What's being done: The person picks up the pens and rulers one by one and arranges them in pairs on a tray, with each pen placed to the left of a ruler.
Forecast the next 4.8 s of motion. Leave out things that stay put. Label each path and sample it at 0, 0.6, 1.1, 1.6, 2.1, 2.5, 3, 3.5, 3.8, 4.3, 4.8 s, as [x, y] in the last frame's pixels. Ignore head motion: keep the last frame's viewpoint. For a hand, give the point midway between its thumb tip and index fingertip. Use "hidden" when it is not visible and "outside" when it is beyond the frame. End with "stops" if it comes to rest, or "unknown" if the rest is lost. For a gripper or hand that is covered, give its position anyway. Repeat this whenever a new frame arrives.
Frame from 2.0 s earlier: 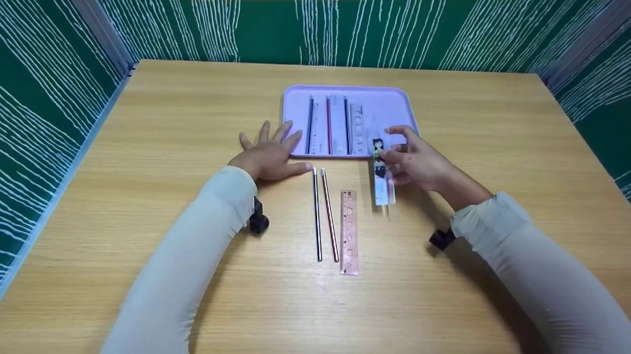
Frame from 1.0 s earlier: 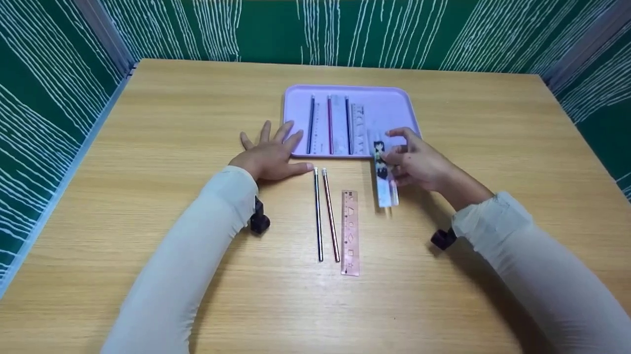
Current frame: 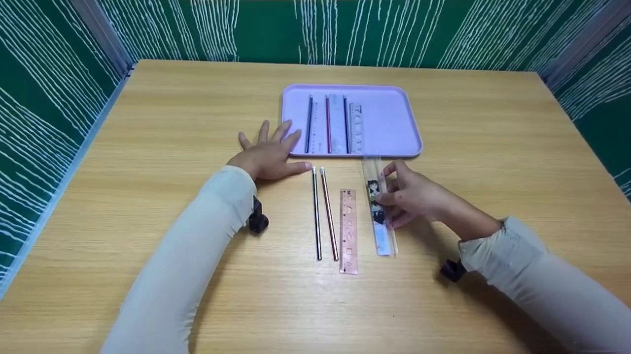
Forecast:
metallic pink pencil: [329, 212] [329, 212] [329, 212] [329, 212] [328, 213] [331, 213] [333, 213] [337, 207] [348, 192] [360, 176] [370, 162]
right hand: [391, 187] [391, 194] [388, 188] [356, 185] [338, 194] [339, 193] [339, 196] [342, 193] [355, 177] [373, 169] [381, 154]

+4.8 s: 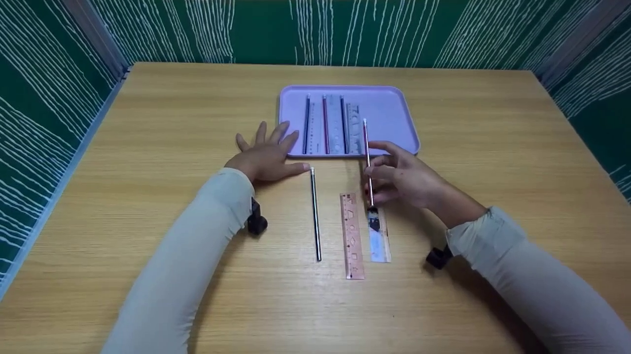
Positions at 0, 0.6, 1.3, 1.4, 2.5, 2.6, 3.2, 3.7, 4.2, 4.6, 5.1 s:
metallic pink pencil: [369, 162] [376, 139] [371, 118] [371, 116] [363, 124] stops
right hand: [379, 154] [387, 132] [384, 113] [384, 111] [379, 125] [379, 126] [384, 128] [386, 161] [385, 177] stops

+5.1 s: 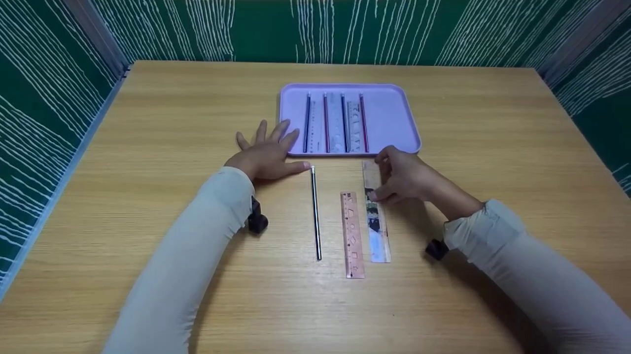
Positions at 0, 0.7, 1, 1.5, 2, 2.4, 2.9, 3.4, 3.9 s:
clear ruler with cartoon girl: [376, 209] [379, 208] [382, 205] [384, 185] [382, 179] [380, 170] [387, 149] [386, 134] [383, 120]
right hand: [385, 179] [392, 176] [394, 173] [397, 163] [401, 163] [402, 152] [407, 138] [405, 124] [400, 111]

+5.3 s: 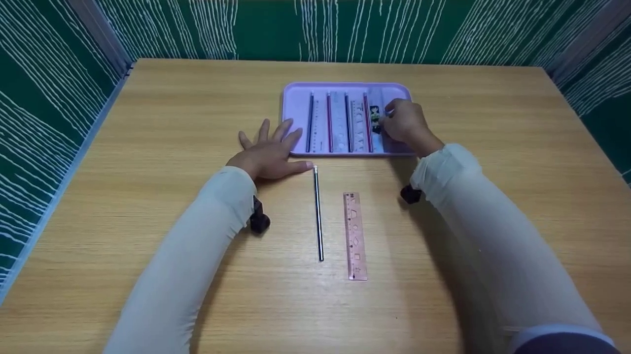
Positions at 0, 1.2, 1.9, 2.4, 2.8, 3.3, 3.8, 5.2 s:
dark metallic pencil: [318, 213] [318, 213] [318, 213] [318, 213] [320, 213] [325, 205] [335, 198] [396, 128]
right hand: [395, 115] [371, 131] [337, 169] [325, 185] [329, 189] [332, 185] [342, 177] [407, 122]

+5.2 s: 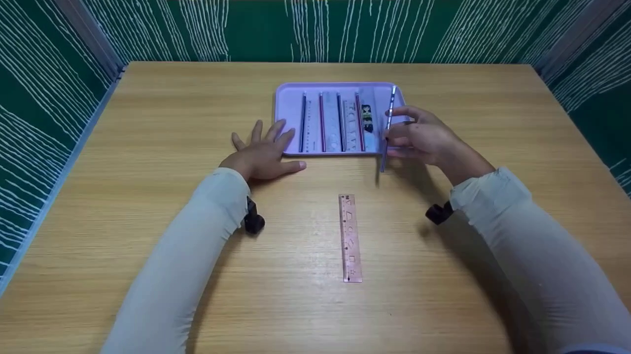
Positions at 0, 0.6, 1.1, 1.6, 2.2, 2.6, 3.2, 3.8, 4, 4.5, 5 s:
dark metallic pencil: [388, 127] [391, 117] [391, 113] [382, 119] stops
translucent pink ruler: [350, 237] [350, 237] [350, 237] [350, 237] [350, 237] [350, 237] [350, 237] [350, 237] [351, 238] [350, 237] [359, 222]
right hand: [399, 120] [402, 106] [403, 103] [396, 110] [394, 118] [393, 117] [376, 160] [360, 203] [360, 209] [361, 210] [364, 197]

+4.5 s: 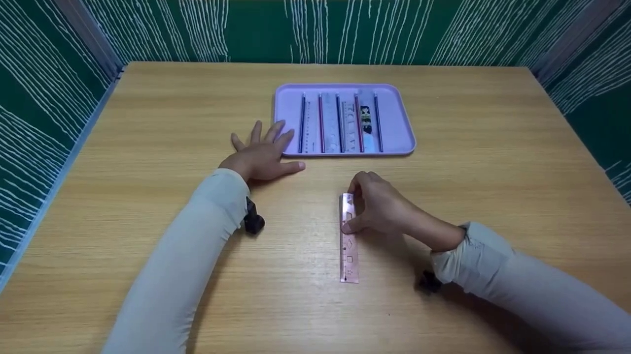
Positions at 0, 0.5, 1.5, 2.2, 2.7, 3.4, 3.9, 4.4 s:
translucent pink ruler: [349, 237] [358, 222] [375, 193] [384, 165] [397, 132] [396, 115] [390, 120] [390, 122]
right hand: [360, 211] [363, 198] [386, 174] [401, 152] [412, 120] [409, 102] [404, 109] [406, 114]

